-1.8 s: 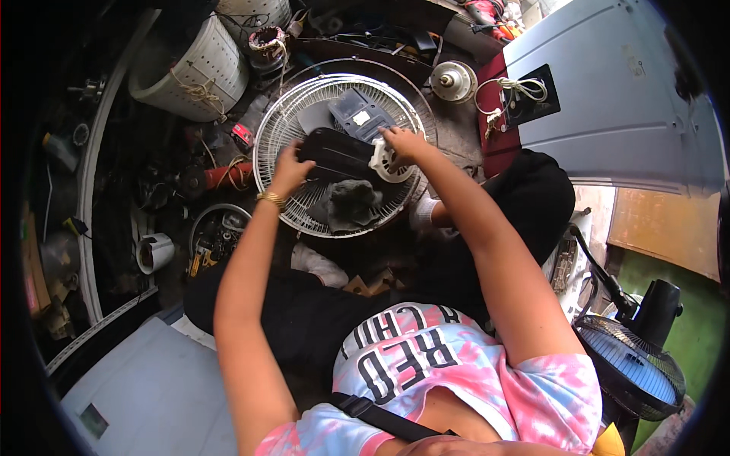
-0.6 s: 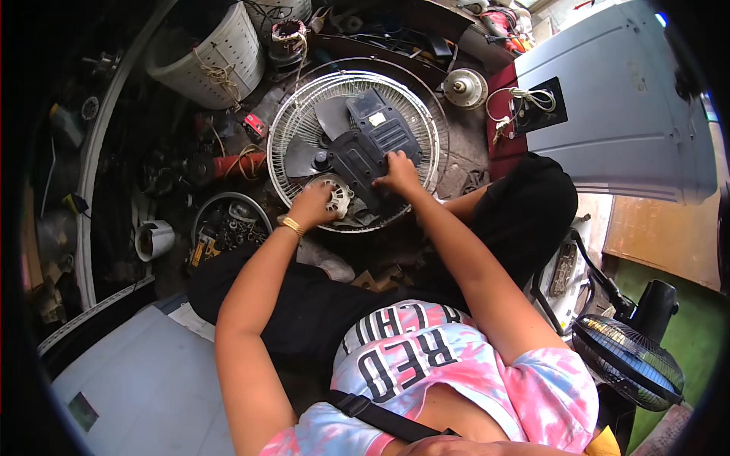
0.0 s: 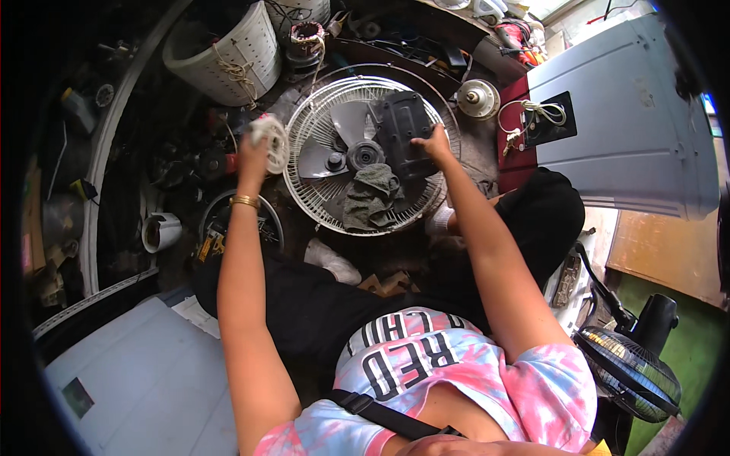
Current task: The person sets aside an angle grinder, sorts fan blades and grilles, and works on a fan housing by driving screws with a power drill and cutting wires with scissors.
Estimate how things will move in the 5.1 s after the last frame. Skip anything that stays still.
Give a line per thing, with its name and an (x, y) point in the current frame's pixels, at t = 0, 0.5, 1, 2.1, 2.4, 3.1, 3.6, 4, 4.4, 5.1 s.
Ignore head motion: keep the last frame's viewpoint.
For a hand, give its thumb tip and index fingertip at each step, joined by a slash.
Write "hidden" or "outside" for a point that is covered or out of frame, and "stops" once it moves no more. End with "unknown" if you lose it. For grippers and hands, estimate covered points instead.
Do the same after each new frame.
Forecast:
white round motor cover: (269, 144) (194, 146) (210, 151) stops
black fan base plate: (408, 135) (397, 144) (439, 106) (397, 69) (329, 131) (436, 73) (393, 106) (385, 114) (378, 122) (366, 136)
gray fan base plate with label: (386, 128) (367, 138) hidden hidden hidden hidden hidden hidden hidden hidden
gray five-blade fan propeller: (364, 156) (364, 156) (364, 156) (313, 103) (342, 126) (325, 134) (341, 148) (358, 130) (369, 127) (410, 113)
white open-wire fan grille: (365, 154) (365, 154) (354, 162) (313, 146) (346, 150) (318, 157) (346, 161) (326, 171) (327, 179) (326, 180)
gray-green rag: (370, 197) (370, 197) (370, 197) (365, 135) (369, 145) (376, 164) (378, 177) (379, 188) (381, 198) (364, 219)
black fan spinner knob: (335, 161) (335, 161) (335, 161) hidden hidden (294, 168) (317, 176) (342, 177) (367, 179) (406, 184)
left hand: (242, 154)/(236, 146) (215, 143)/(214, 148) (272, 171)/(269, 170) (242, 198)/(241, 193) (273, 193)/(273, 180) (269, 208)/(266, 193) (280, 208)/(281, 193) (279, 206)/(285, 185) (276, 211)/(281, 186) (275, 210)/(276, 184)
right hand: (386, 147)/(407, 130) (416, 150)/(424, 131) (452, 120)/(447, 115) (424, 80)/(416, 76) (357, 133)/(365, 109) (454, 82)/(460, 72) (359, 168)/(338, 127) (367, 153)/(355, 110) (402, 135)/(370, 123) (432, 119)/(408, 112)

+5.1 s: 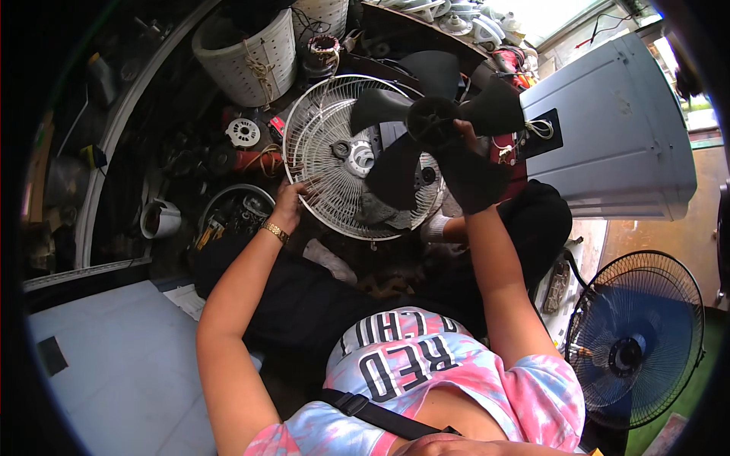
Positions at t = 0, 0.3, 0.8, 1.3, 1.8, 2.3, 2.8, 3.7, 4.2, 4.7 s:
black fan base plate: (394, 139) (387, 152) (393, 154) (405, 144) (362, 71) (359, 87) (357, 70) (397, 134) (393, 140) (409, 127)
gray five-blade fan propeller: (433, 122) (445, 109) (453, 105) (382, 74) (505, 85) (525, 96) (506, 93) (490, 98) (487, 98) (366, 123)
white open-wire fan grille: (365, 156) (361, 164) (366, 161) (363, 128) (322, 105) (337, 119) (331, 106) (377, 157) (365, 164) (377, 160)
gray-green rag: (386, 207) (378, 206) (385, 206) (404, 171) (367, 126) (370, 140) (372, 135) (400, 190) (387, 193) (388, 202)
black fan spinner knob: (428, 176) (416, 181) (423, 179) (418, 153) (412, 124) (405, 94) (409, 85) (432, 155) (425, 155) (447, 151)
black ring nut: (341, 149) (333, 159) (340, 163) (351, 118) (299, 104) (309, 116) (304, 99) (355, 150) (353, 152) hidden
left hand: (303, 193)/(307, 171) (305, 196)/(309, 175) (310, 196)/(315, 187) (303, 169)/(320, 161) (268, 159)/(273, 150) (272, 168)/(278, 159) (266, 165)/(274, 153) (320, 192)/(322, 189) (320, 195)/(304, 192) (325, 145)/(349, 142)
right hand: (453, 125)/(434, 118) (462, 112)/(453, 105) (454, 93)/(440, 91) (367, 91)/(374, 52) (487, 26)/(470, 3) (499, 44)/(476, 13) (491, 96)/(501, 85) (478, 94)/(500, 81) (479, 98)/(500, 86) (367, 148)/(370, 111)

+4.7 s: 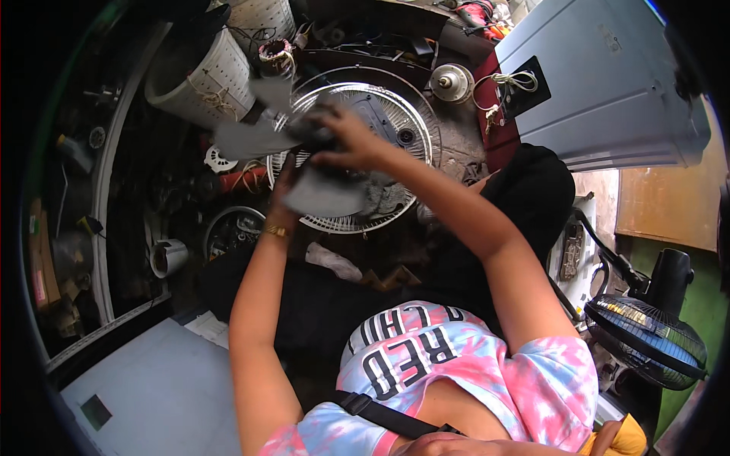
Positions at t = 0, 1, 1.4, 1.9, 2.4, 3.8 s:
gray five-blade fan propeller: (310, 131) (242, 180) (271, 174) (286, 164) (279, 166) (277, 151)
black fan spinner knob: (406, 136) (409, 133) (410, 118) (303, 140) (285, 156) (280, 146)
left hand: (281, 162)/(306, 150) (240, 194)/(262, 188) (280, 194)/(293, 196) (301, 192)/(313, 187) (297, 193)/(308, 184) (273, 172)/(295, 164)
right hand: (319, 155)/(311, 117) (405, 147)/(397, 136) (399, 122)/(401, 106) (311, 128)/(306, 120) (285, 142)/(279, 130) (336, 167)/(309, 120)

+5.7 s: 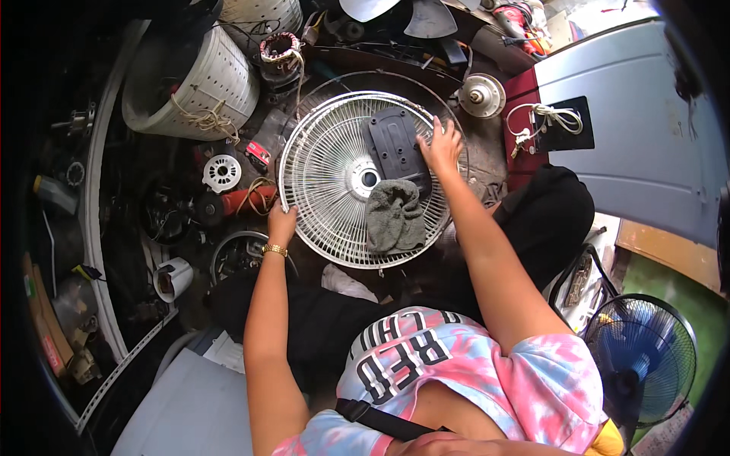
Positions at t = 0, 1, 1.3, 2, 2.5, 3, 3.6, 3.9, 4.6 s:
black fan base plate: (397, 145) (403, 173) (393, 172) (275, 96) (419, 98) hidden hidden hidden hidden
white open-wire fan grille: (365, 178) (387, 192) (372, 195) (268, 183) (388, 220) hidden hidden hidden hidden
white dense-wire fan grille: (365, 180) (383, 186) (368, 187) (257, 176) (333, 148) hidden hidden hidden hidden
dusty fan grille with blue center: hidden hidden (380, 192) (380, 192) (380, 192) (380, 192) (367, 175) (385, 175) (375, 178)
gray-green rag: (395, 217) (404, 205) (406, 211) (518, 155) (506, 179) (493, 203) stops
left hand: (296, 205)/(291, 200) (312, 226)/(314, 220) (293, 229)/(302, 222) (207, 307)/(207, 270) (207, 290)/(213, 238) (269, 146)/(277, 89) (318, 224)/(306, 227) (327, 223)/(329, 217) (337, 234)/(312, 232)
right hand: (418, 133)/(436, 115) (398, 226)/(403, 187) (422, 214)/(401, 190) (511, 158)/(525, 135) (538, 188)/(516, 147) unknown

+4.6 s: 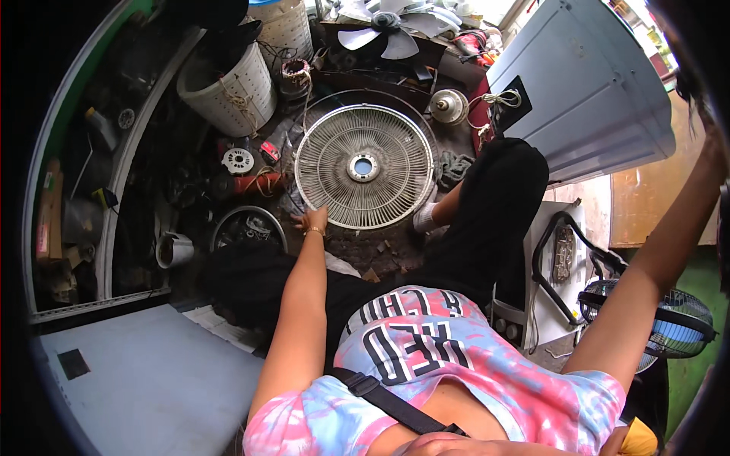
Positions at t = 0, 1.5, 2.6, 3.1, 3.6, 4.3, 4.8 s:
black fan base plate: hidden (452, 83) (397, 107) (376, 140) (368, 140) (479, 28) hidden
white open-wire fan grille: hidden (415, 99) (369, 127) (366, 157) (357, 156) (448, 58) (667, 51)
white dense-wire fan grille: hidden (412, 101) (368, 129) (365, 161) (355, 159) (447, 64) (667, 51)
dusty fan grille with blue center: (363, 168) (331, 162) (206, 209) (194, 212) (202, 203) (198, 198) (198, 198)
left hand: (328, 209)/(307, 210) (273, 191)/(279, 192) (178, 271)/(181, 271) (177, 270)/(182, 266) (178, 264)/(182, 260) (174, 258)/(180, 250) (176, 253)/(183, 248)
right hand: (659, 83)/(652, 81) (493, 147)/(495, 125) (435, 161)/(437, 145) (430, 164)/(450, 164) (417, 172)/(415, 175) (572, 126)/(566, 126) (686, 106)/(667, 88)

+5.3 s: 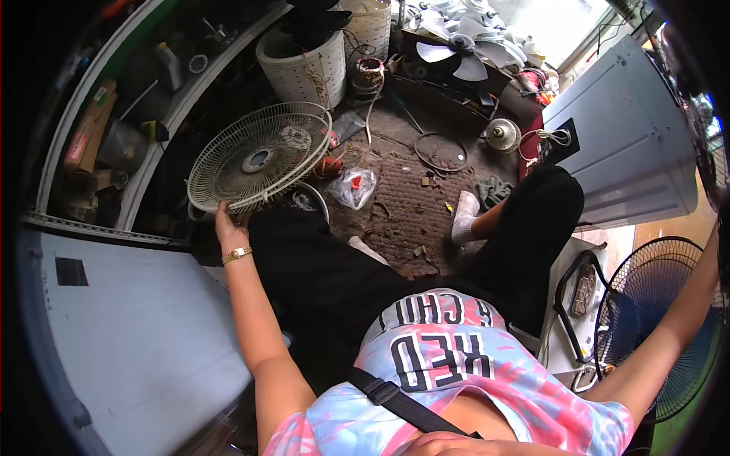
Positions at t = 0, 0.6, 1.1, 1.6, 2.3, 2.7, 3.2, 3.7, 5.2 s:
gray five-blade fan propeller: (461, 47) (461, 47) (461, 47) (461, 47) (452, 40) (424, 65) (360, 129) (263, 151) hidden
white open-wire fan grille: (698, 125) (695, 124) (684, 114) (658, 58) hidden hidden hidden hidden hidden
white dense-wire fan grille: (698, 125) (695, 124) (684, 114) (658, 58) hidden hidden hidden hidden hidden
dusty fan grille with blue center: (259, 158) (256, 151) (268, 141) (297, 155) (373, 164) (375, 170) (357, 167) (264, 152) (240, 84)
left hand: (224, 202)/(228, 202) (221, 193)/(227, 192) (227, 192)/(229, 194) (259, 215)/(259, 210) (341, 210)/(336, 202) (343, 218)/(346, 213) (332, 233)/(333, 224) (275, 214)/(276, 212) (244, 68)/(258, 68)

